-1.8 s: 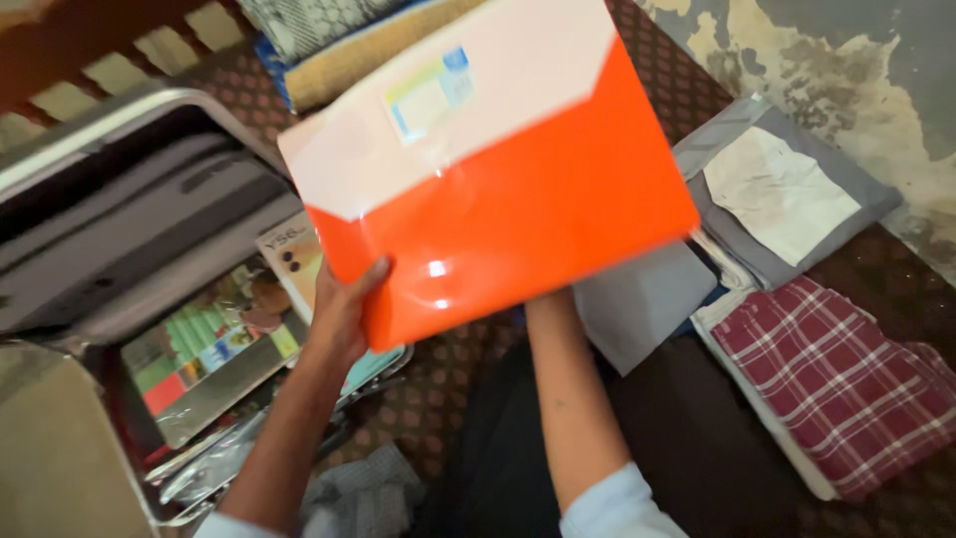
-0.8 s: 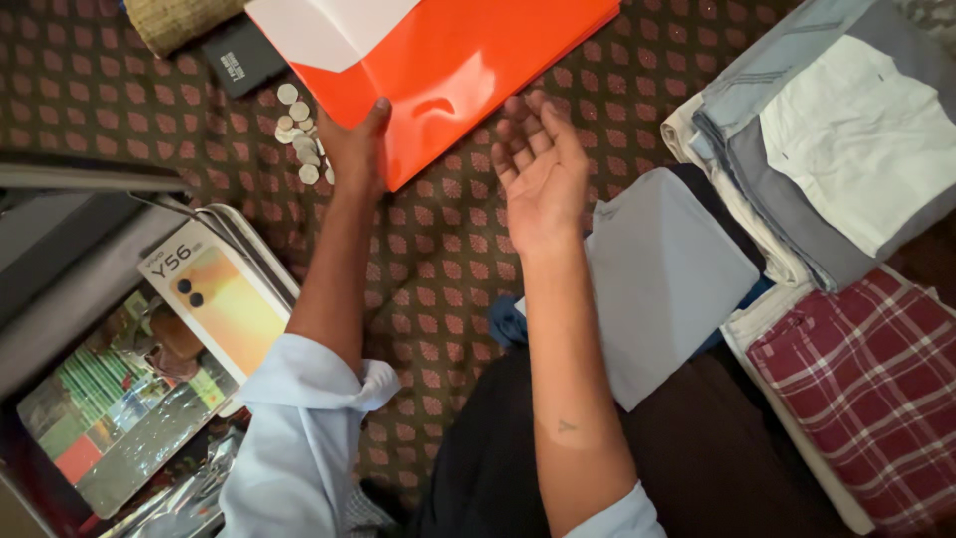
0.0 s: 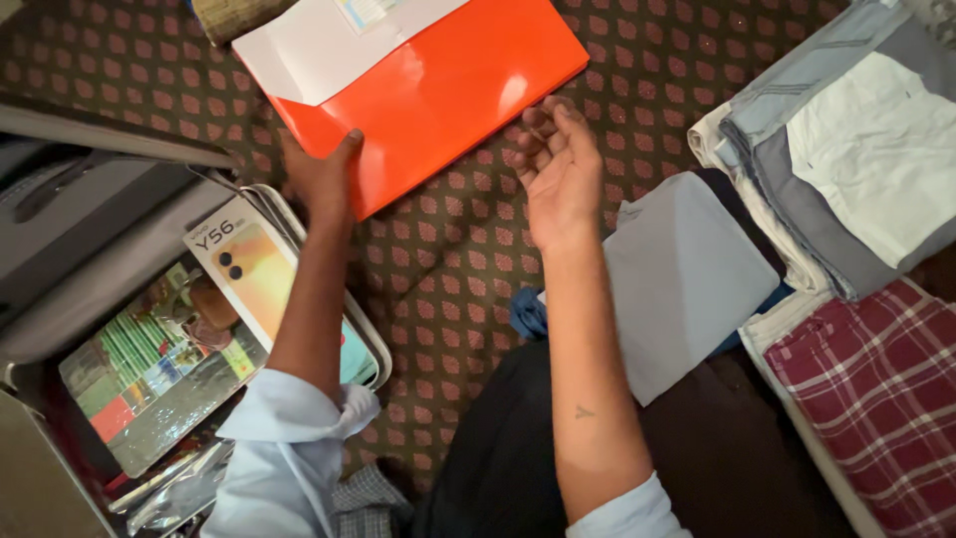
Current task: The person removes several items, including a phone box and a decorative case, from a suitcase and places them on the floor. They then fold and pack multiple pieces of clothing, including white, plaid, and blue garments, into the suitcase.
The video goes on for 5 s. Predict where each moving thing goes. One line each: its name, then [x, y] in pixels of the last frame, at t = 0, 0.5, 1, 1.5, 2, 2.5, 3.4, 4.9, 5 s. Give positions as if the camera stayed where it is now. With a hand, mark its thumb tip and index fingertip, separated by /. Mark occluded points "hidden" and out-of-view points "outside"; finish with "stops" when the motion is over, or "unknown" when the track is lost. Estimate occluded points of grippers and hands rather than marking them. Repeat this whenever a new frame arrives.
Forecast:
orange and white plastic folder: [411, 82] [384, 86] stops
keychain with tan leather fob: [212, 303] [212, 303] [212, 303] [212, 303] [187, 294] [335, 322] [384, 274] [367, 278] [360, 262]
left hand: [359, 135]/[300, 117] [370, 265]/[351, 231] [78, 491]/[57, 473] [110, 442]/[75, 427] [112, 440]/[80, 426] [96, 440]/[65, 426] [89, 436]/[58, 420] [82, 442]/[53, 425] [81, 442]/[52, 426]
right hand: [566, 111]/[552, 104] [463, 91]/[461, 85] [266, 296]/[250, 280] [206, 307]/[198, 282] [195, 275]/[201, 270] [338, 286]/[309, 273] [386, 245]/[370, 225] [369, 279]/[369, 251] [368, 263]/[364, 240]

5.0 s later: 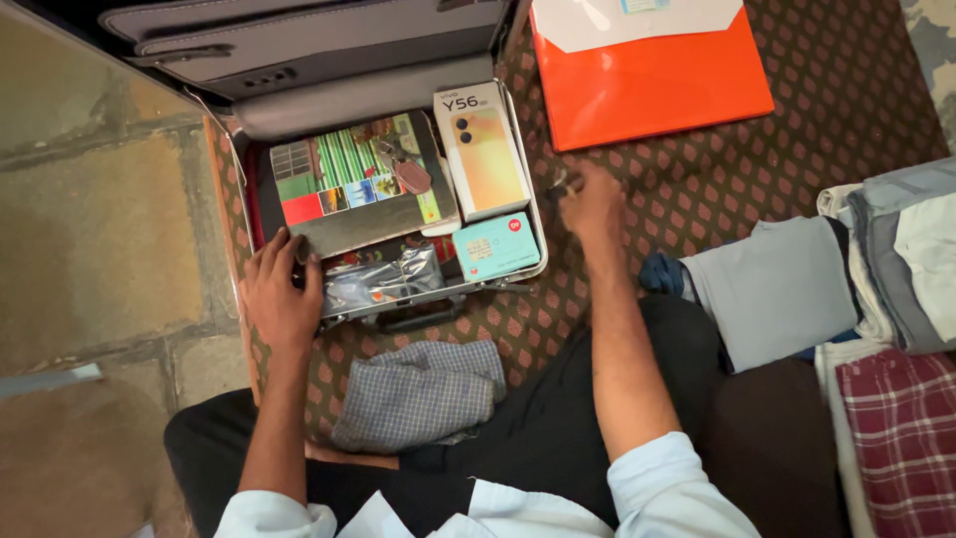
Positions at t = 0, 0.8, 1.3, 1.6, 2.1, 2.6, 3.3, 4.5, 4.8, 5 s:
keychain with tan leather fob: [559, 190] [553, 173] [548, 176] [543, 168] [533, 141] [523, 143] [530, 168] stops
keys with reddish-brown fob: [408, 172] [408, 172] [408, 172] [408, 172] [408, 172] [408, 172] [364, 150] [529, 118] [517, 120] [519, 122]
right hand: [564, 193]/[568, 174] [554, 195]/[567, 157] [550, 191]/[562, 162] [543, 182]/[551, 166] [536, 152]/[534, 133] [533, 147]/[531, 138] [371, 156]/[379, 128] [529, 127]/[536, 100] [522, 135]/[524, 106] [524, 134]/[527, 111]

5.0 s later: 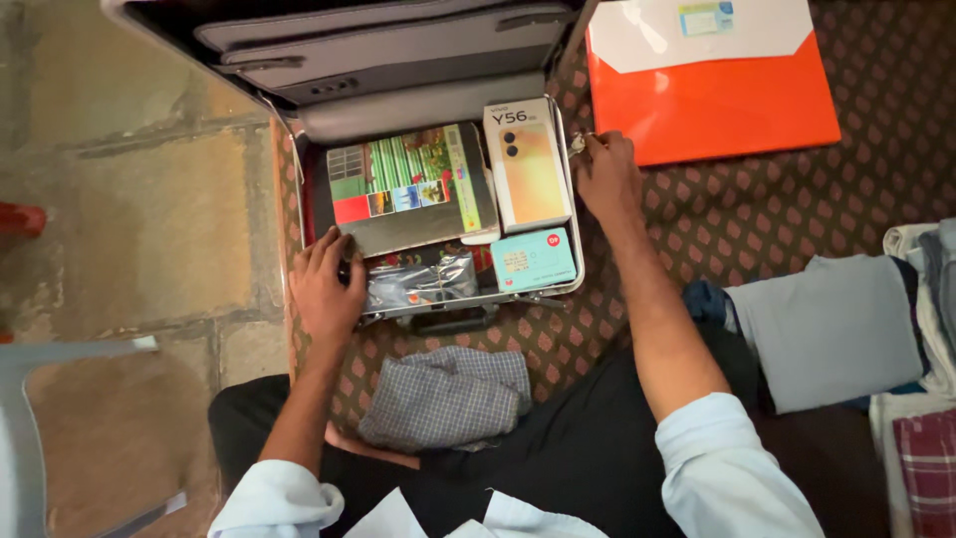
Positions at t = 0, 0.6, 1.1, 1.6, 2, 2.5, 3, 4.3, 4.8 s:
keys with reddish-brown fob: [580, 146] [581, 182] stops
notebook with green picture cover: [409, 190] [409, 190] [423, 209] [432, 203] [430, 203] [571, 207] [731, 97] [669, 118] [669, 118]
left hand: [357, 255]/[345, 235] [349, 260]/[346, 239] [351, 272]/[354, 251] [357, 277]/[353, 248] [351, 282]/[319, 239] [365, 283]/[368, 265] [356, 283]/[361, 262] [345, 281]/[349, 262] [354, 291]/[355, 273]
right hand: [583, 158]/[588, 136] [508, 258]/[503, 243] [474, 274]/[499, 239] [466, 232]/[468, 236] [454, 223]/[454, 217] [633, 234]/[636, 214] [767, 134]/[779, 123] [537, 194]/[538, 169] [490, 260]/[477, 188]

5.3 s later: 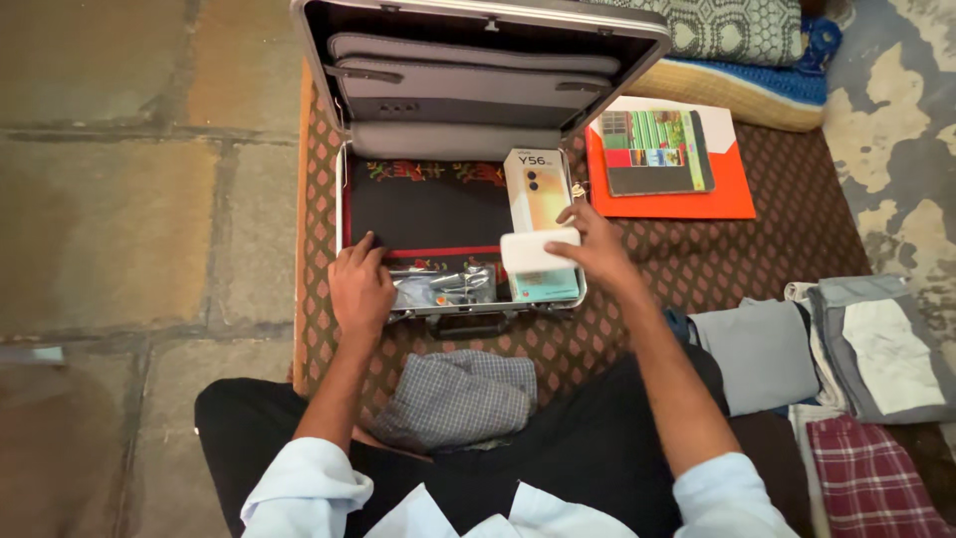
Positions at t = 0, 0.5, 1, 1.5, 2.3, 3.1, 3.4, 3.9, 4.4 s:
small white phone: [539, 250] [538, 280] [532, 279] [551, 267] [592, 90] [562, 106] [569, 103] [580, 111] [592, 109]
small teal box: [544, 284] [544, 284] [531, 269] [545, 254] [578, 109] [570, 113] stops
shiny silver plastic packet: [442, 285] [442, 285] [442, 285] [442, 285] [442, 285] [442, 285] [442, 285] [442, 285] [427, 272]
left hand: [379, 266]/[381, 249] [379, 262]/[383, 247] [378, 259]/[382, 244] [376, 256]/[380, 239] [359, 251]/[367, 230] stops
right hand: [545, 248]/[556, 229] [553, 289]/[535, 257] [548, 291]/[533, 256] [559, 273]/[550, 239] [584, 96]/[598, 77] [546, 121]/[561, 92] [548, 114]/[575, 100] [567, 124]/[587, 106] [471, 262]/[473, 232]

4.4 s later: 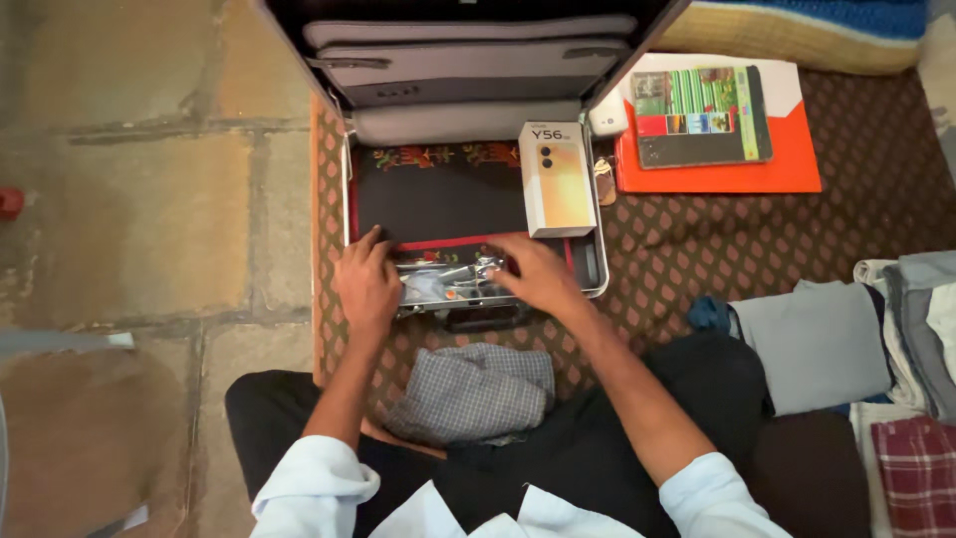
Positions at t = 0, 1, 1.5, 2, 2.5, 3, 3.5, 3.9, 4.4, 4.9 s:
shiny silver plastic packet: [448, 279] [454, 246] [763, 186] [772, 149] [684, 80] [641, 72] [658, 102] stops
Vivo Y56 phone box: [557, 179] [557, 179] [557, 179] [557, 179] [557, 179] [557, 179] [557, 179] [556, 188] [501, 205] [497, 203]
left hand: [385, 256]/[387, 239] [372, 248]/[367, 224] [393, 247]/[392, 243] [394, 248]/[390, 246] [393, 243]/[389, 239] [384, 245]/[380, 242] [395, 250]/[390, 244] [400, 257]/[397, 252] stops
right hand: [491, 269]/[494, 238] [509, 240]/[515, 219] [712, 239]/[711, 205] [759, 181]/[721, 160] [653, 120]/[686, 82] [622, 100]/[641, 72] [557, 178]/[573, 144] [519, 228]/[570, 191] [495, 234]/[516, 214] [503, 225]/[527, 197]

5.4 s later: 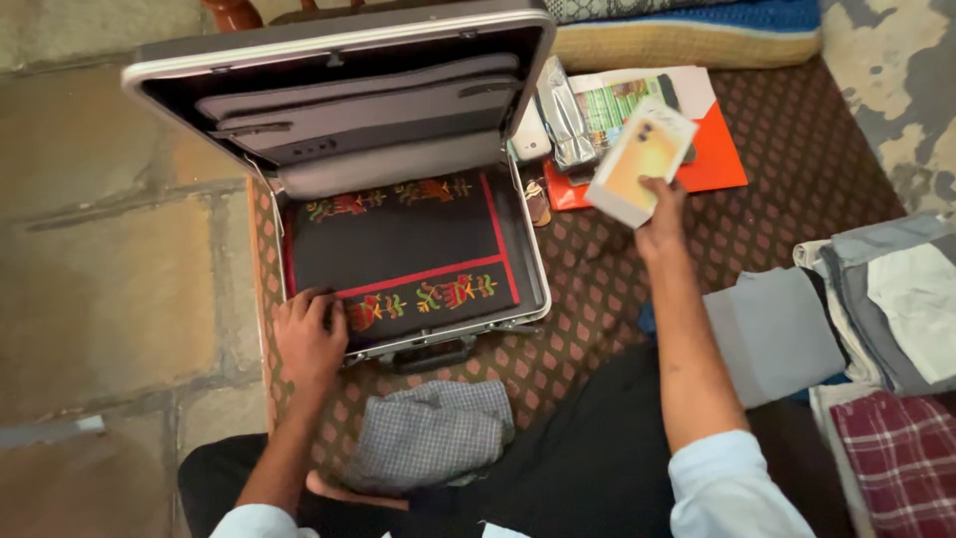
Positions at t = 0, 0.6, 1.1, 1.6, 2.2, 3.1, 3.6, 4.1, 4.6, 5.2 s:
Vivo Y56 phone box: [642, 161] [590, 71] [601, 93] stops
black embroidered case with red trim: [397, 251] [397, 251] [397, 251] [397, 251] [400, 259] [411, 247] [494, 252] [668, 176] [819, 194] [848, 112]
left hand: [337, 302]/[332, 296] [323, 301]/[318, 297] [325, 301]/[320, 294] [335, 308]/[329, 302] [331, 308]/[324, 302] [307, 307]/[285, 288] [367, 301]/[384, 298] [557, 242]/[535, 213] [658, 243]/[654, 214] [670, 280]/[672, 249]
right hand: [642, 178]/[647, 160] [610, 80]/[620, 57] [559, 142]/[562, 120] [473, 302]/[504, 249] [493, 276]/[500, 251] [505, 260]/[509, 206] [641, 270]/[632, 206] [720, 263]/[722, 230] [777, 261]/[778, 244] [850, 147]/[843, 135]

